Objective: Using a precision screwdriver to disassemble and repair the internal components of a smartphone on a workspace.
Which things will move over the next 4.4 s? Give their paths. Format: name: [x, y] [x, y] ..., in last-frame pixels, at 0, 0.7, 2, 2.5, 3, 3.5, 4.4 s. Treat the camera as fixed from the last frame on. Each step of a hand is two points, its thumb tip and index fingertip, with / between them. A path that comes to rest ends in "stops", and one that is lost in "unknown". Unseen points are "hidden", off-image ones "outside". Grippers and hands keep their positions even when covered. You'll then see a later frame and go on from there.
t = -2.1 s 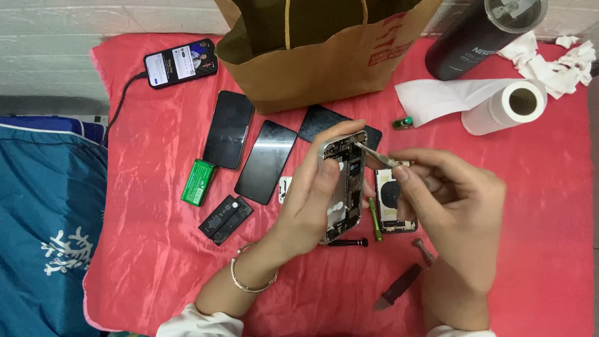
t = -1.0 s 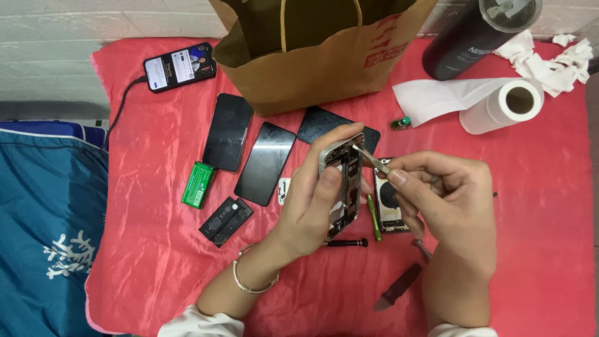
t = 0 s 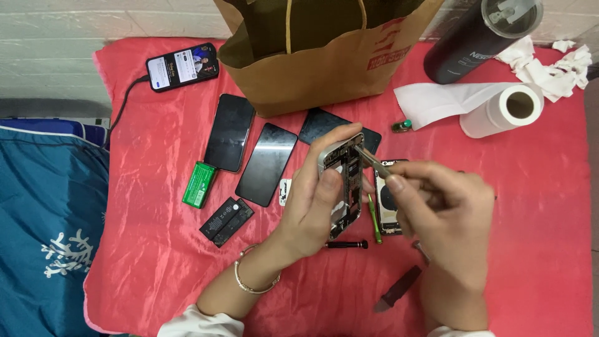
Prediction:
opened silver phone chassis: [343, 185] [345, 185] [343, 183] [344, 185] [316, 169] [214, 178] [271, 226]
metal tweezers: [380, 168] [373, 176] [374, 175] [376, 177] [387, 176] [372, 166] [331, 198]
left hand: [336, 172]/[355, 130] [343, 180]/[360, 134] [338, 180]/[356, 131] [341, 183]/[356, 134] [299, 159]/[317, 112] [173, 166]/[204, 115] [255, 201]/[280, 190]
right hand: [390, 177]/[389, 177] [382, 186]/[385, 179] [386, 181]/[385, 181] [385, 184]/[387, 181] [401, 185]/[398, 183] [379, 173]/[379, 180] [333, 205]/[332, 202]

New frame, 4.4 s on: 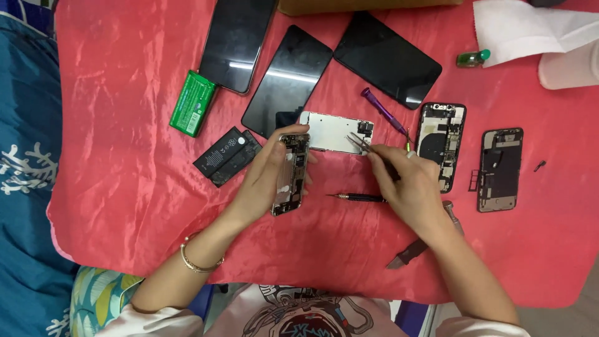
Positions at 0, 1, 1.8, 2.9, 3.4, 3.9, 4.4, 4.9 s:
opened silver phone chassis: [291, 174] [307, 181] [320, 198] [334, 207] stops
metal tweezers: [367, 147] [398, 165] stops
black precision screwdriver: [358, 198] [358, 198] [395, 174] [384, 181] [385, 181] [385, 178] [392, 217] [389, 218]
left hand: [279, 142]/[309, 130] [303, 159]/[323, 141] [311, 174]/[317, 158] [335, 161]/[337, 155] [346, 139]/[346, 139] [344, 134]/[344, 136] [355, 183]/[360, 184] [359, 189]/[363, 189]
right hand: [372, 157]/[370, 152] [398, 182]/[405, 175] [398, 177]/[392, 167] [388, 182]/[391, 170] [389, 180]/[390, 169] [390, 181]/[390, 172] [397, 219]/[400, 207] [394, 212]/[397, 207]

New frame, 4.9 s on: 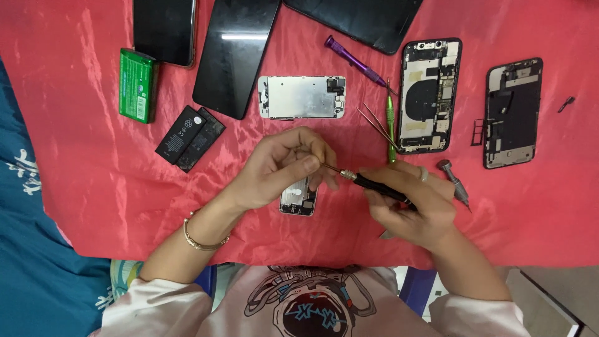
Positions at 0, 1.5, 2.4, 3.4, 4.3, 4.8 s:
opened silver phone chassis: [299, 187] [299, 187] [299, 187] [300, 179] [309, 179] [310, 174]
black precision screwdriver: [374, 185] [374, 179] [379, 182] [360, 175] [337, 171] [329, 175]
left hand: [315, 162]/[322, 160] [322, 172]/[322, 166] [323, 180]/[324, 176] [298, 178]/[292, 157] [302, 144]/[302, 146] [292, 145]/[284, 152]
right hand: [365, 182]/[366, 177] [371, 176]/[366, 174] [367, 180]/[366, 178] [348, 177]/[349, 168] [333, 170]/[338, 166] [324, 175]/[326, 167]

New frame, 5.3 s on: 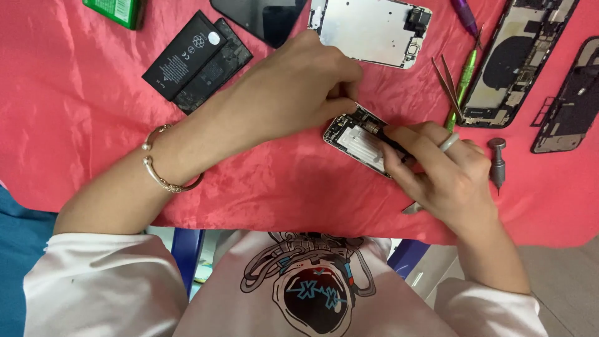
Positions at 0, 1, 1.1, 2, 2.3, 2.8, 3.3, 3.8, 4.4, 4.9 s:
opened silver phone chassis: [365, 140] [373, 141] [375, 141] [379, 145] stops
black precision screwdriver: [391, 142] [426, 142] [432, 140] [441, 147] [440, 148] [440, 149] [449, 153] [450, 152] [454, 153] [450, 164]
left hand: [352, 104]/[343, 105] [369, 110]/[366, 108] [374, 120]/[375, 103] [396, 119]/[391, 116] [395, 122]/[395, 118] [396, 124]/[394, 119] [394, 127]/[395, 122] [397, 128]/[397, 123] [414, 137]/[415, 129] [419, 155]/[432, 143]
right hand: [385, 144]/[394, 134] [414, 138]/[425, 134] [419, 135]/[432, 130] [426, 145]/[441, 142] [424, 144]/[440, 140] [426, 146]/[435, 140] [441, 145]/[439, 142] [431, 148]/[441, 139] [437, 153]/[444, 144] [452, 157]/[441, 150]

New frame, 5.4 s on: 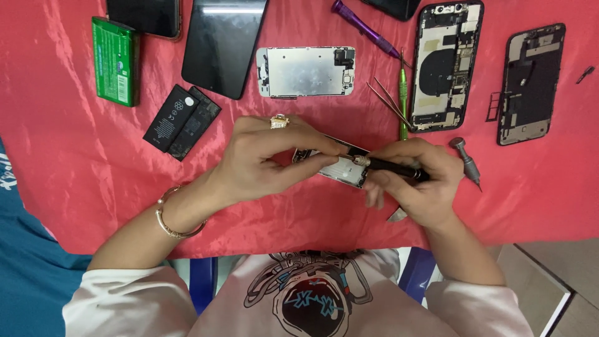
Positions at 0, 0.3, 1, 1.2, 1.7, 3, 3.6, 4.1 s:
black precision screwdriver: [385, 166] [385, 166] [383, 164] [383, 164] [383, 160] [339, 151] stops
left hand: [334, 160]/[338, 147] [333, 157]/[338, 148] [334, 157]/[336, 146] [339, 160]/[338, 144] [306, 138]/[312, 124] [299, 123]/[296, 132] stops
right hand: [373, 168]/[378, 160] [373, 168]/[373, 157] [371, 165]/[373, 161] [374, 163]/[372, 159] [365, 160]/[367, 151] [330, 153]/[330, 142] stops

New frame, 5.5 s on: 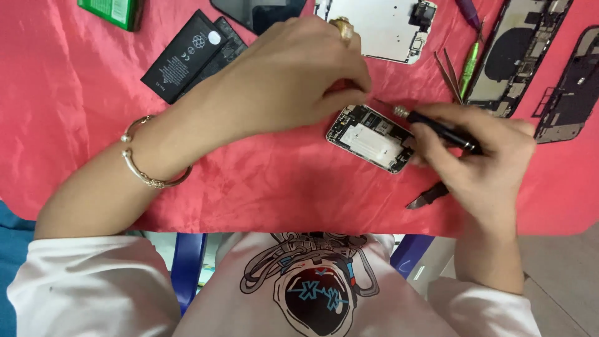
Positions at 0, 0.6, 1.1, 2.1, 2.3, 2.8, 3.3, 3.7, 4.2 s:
black precision screwdriver: [432, 126] [444, 106] [449, 105] [464, 112] [464, 112] [472, 125] [424, 145] [411, 137] [405, 135]
left hand: [362, 91]/[358, 96] [391, 78]/[396, 81] [401, 83]/[405, 75] [418, 86]/[417, 81] [411, 89]/[411, 85] [397, 104]/[393, 101] [351, 90]/[331, 101] [339, 84]/[327, 103] [349, 96]/[336, 102]
right hand: [416, 122]/[420, 114] [426, 101]/[428, 94] [433, 99]/[434, 92] [448, 104]/[446, 100] [441, 113]/[453, 93] [451, 118]/[458, 115] [403, 144]/[409, 136] [392, 136]/[399, 126] [387, 131]/[394, 125]

